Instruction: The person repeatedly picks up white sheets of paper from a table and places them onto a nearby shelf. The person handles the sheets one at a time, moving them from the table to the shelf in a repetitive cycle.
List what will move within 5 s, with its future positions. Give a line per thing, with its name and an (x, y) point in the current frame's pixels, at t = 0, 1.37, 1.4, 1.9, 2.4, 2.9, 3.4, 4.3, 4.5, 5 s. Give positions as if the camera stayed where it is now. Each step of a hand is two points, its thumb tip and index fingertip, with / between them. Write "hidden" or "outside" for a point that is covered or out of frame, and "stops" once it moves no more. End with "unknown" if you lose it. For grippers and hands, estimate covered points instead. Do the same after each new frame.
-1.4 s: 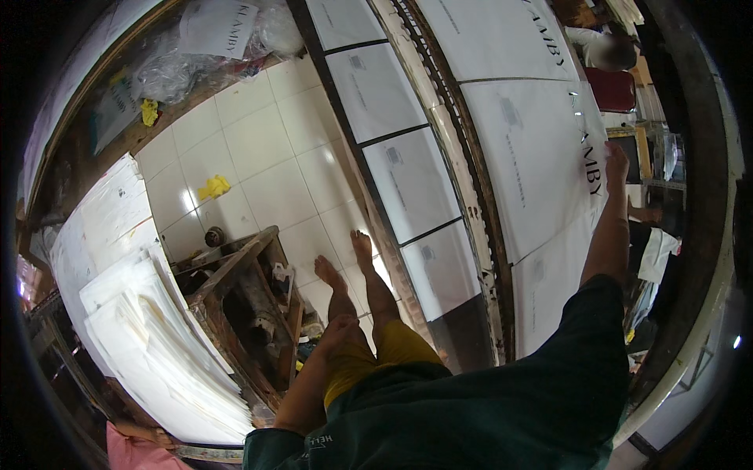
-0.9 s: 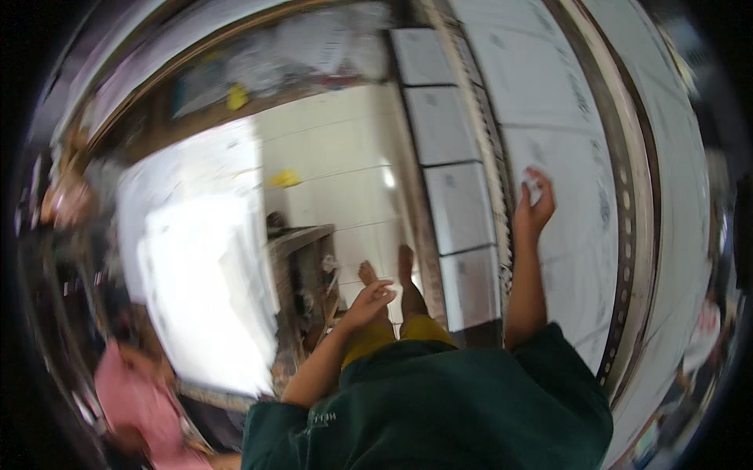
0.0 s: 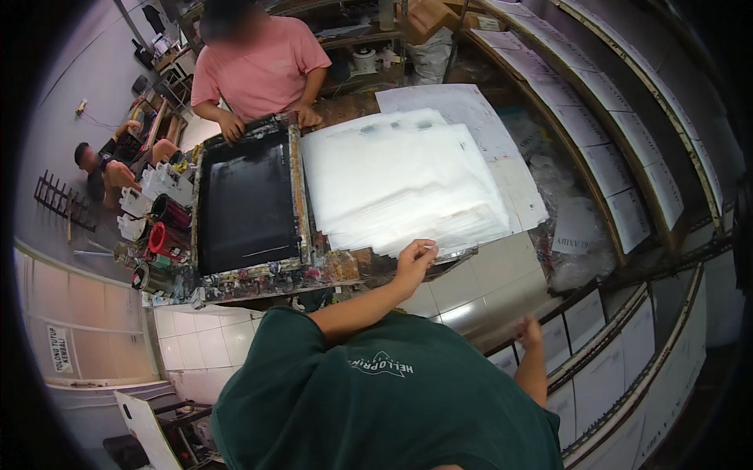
white KLAMBY printed sheet: hidden (309, 176) (309, 176) (486, 185) (537, 326) (461, 466) outside (477, 460) (483, 456) (489, 452)
left hand: (436, 250)/(435, 246) (352, 202)/(363, 203) (352, 198)/(364, 199) (474, 203)/(482, 212) (391, 382)/(403, 376) (348, 363)/(353, 354) (338, 361)/(342, 352) stops
right hand: (527, 317)/(522, 317) (498, 349)/(501, 346) (494, 349)/(496, 347) (503, 247)/(503, 243) (520, 382)/(533, 377) outside outside outside stops

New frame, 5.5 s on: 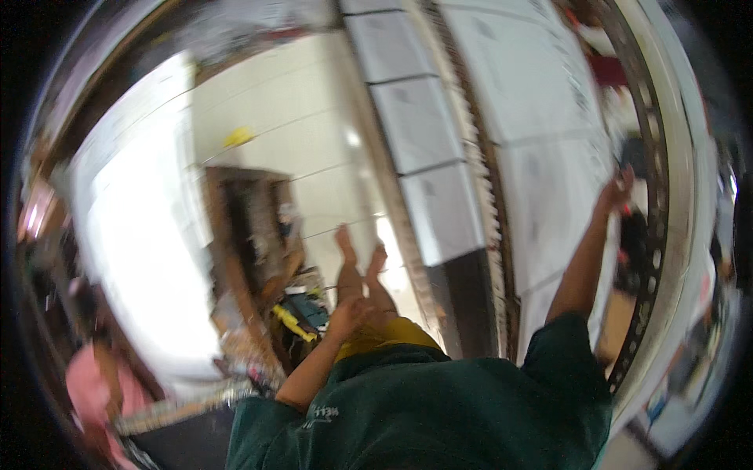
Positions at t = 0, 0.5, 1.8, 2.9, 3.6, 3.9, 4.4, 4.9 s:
white KLAMBY printed sheet: hidden hidden (117, 191) (553, 304) (562, 299) (562, 297) (555, 320) (555, 320)
left hand: (370, 311)/(363, 299) (229, 241)/(220, 223) (185, 194)/(182, 191) (377, 355)/(366, 343) (368, 354)/(356, 348) (367, 354)/(355, 350) (377, 340)/(371, 328) (197, 248)/(196, 237)
right hand: (617, 172)/(628, 169) (376, 190)/(369, 173) (177, 142)/(187, 118) (612, 311)/(612, 306) (615, 287)/(614, 280) (615, 283)/(615, 275) (583, 268)/(599, 261) (388, 233)/(380, 215)

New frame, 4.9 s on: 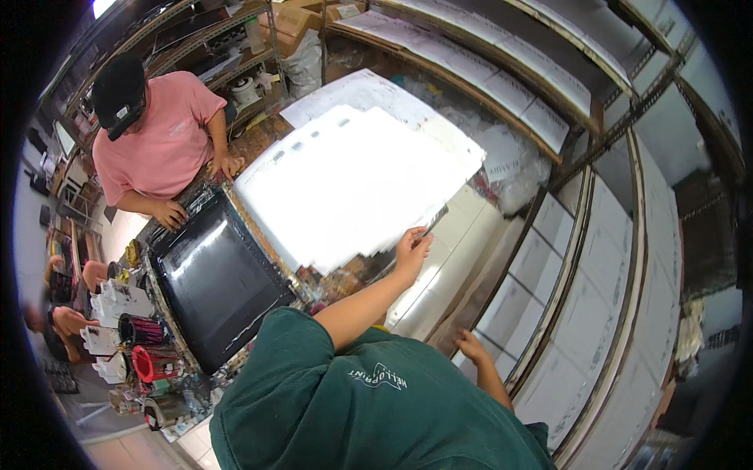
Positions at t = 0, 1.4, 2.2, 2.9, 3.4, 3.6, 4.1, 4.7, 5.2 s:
white KLAMBY printed sheet: hidden hidden (341, 163) (488, 326) outside outside outside outside outside
left hand: (432, 236)/(427, 230) (346, 215)/(343, 217) (389, 153)/(392, 158) (376, 363)/(377, 353) (337, 394)/(335, 384) (330, 394)/(327, 384) (319, 393)/(316, 383) (320, 393)/(319, 381) (357, 371)/(355, 358)
right hand: (455, 340)/(457, 329) (509, 271)/(507, 273) (488, 226)/(483, 220) (506, 373)/(509, 366) outside outside outside outside outside

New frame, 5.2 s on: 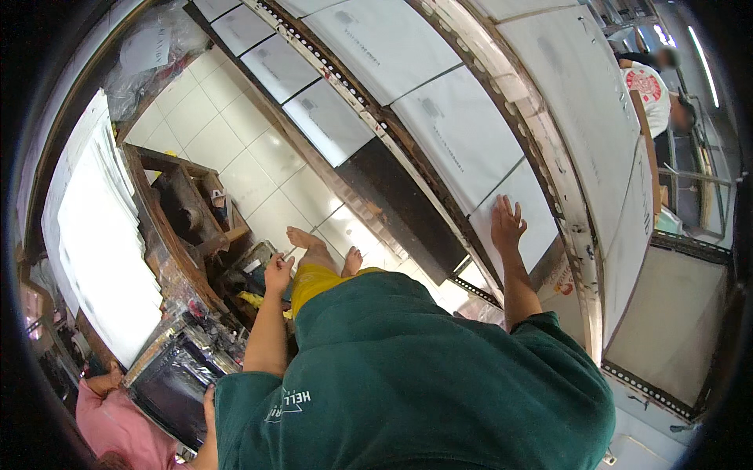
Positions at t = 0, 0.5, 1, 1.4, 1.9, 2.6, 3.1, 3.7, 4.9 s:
white KLAMBY printed sheet: hidden hidden hidden hidden hidden hidden (117, 336) (36, 159) (238, 5)
left hand: (294, 259)/(282, 256) (270, 230)/(260, 226) (228, 192)/(225, 190) (135, 185)/(132, 181) (82, 213)/(86, 215) (83, 258)/(94, 253) (107, 300)/(115, 290) (49, 144)/(54, 143) (216, 161)/(220, 176)
right hand: (494, 212)/(500, 199) (460, 161)/(466, 144) (299, 165)/(296, 154) (253, 88)/(254, 84) (231, 66)/(232, 65) (235, 54)/(237, 54) (207, 58)/(206, 60) (48, 136)/(48, 138) outside

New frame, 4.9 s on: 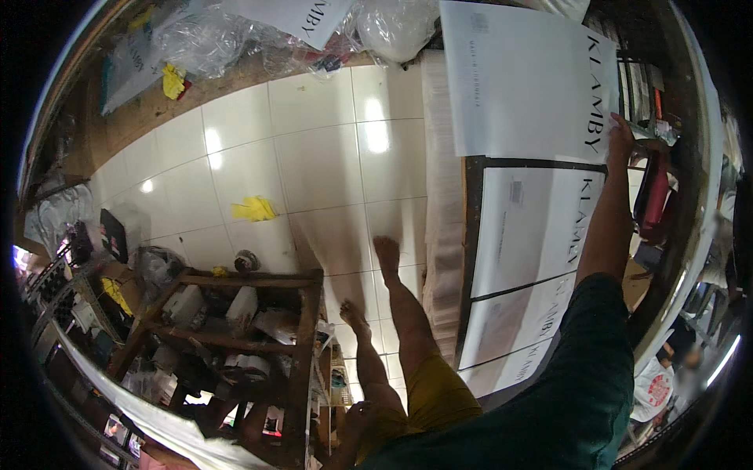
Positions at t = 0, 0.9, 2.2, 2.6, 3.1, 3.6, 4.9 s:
white KLAMBY printed sheet: (527, 85) (546, 98) hidden hidden hidden hidden hidden
white KLAMBY printed sheet: hidden hidden hidden hidden hidden outside (208, 461)
left hand: (379, 404)/(371, 405) (378, 396)/(368, 396) outside outside outside outside/(255, 469) (194, 427)/(194, 425)
right hand: (613, 131)/(611, 114) (610, 135)/(612, 123) (408, 300)/(394, 270) (372, 329)/(356, 295) (394, 317)/(375, 282) (416, 338)/(398, 301) (394, 367)/(375, 341)

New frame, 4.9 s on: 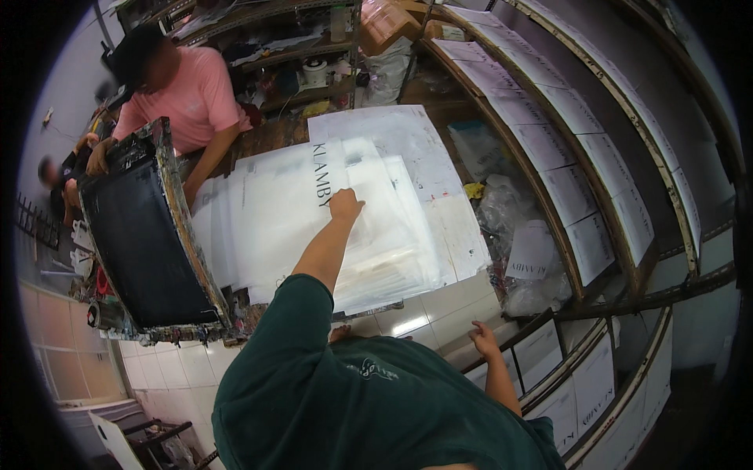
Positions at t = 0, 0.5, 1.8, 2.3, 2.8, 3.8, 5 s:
white KLAMBY printed sheet: (292, 188) (290, 189) (480, 317) (466, 356) (471, 347) (482, 404) (499, 386)
left hand: (352, 201)/(351, 201) (351, 197)/(351, 197) (339, 381)/(341, 370) (319, 373)/(318, 356) (320, 374)/(318, 352) (324, 374)/(321, 354) (310, 391)/(306, 379)
right hand: (471, 336)/(474, 324) (457, 326)/(460, 313) (489, 378)/(499, 364) (448, 378)/(458, 365) (464, 381)/(473, 367) (501, 443)/(508, 436) (459, 395)/(475, 392)

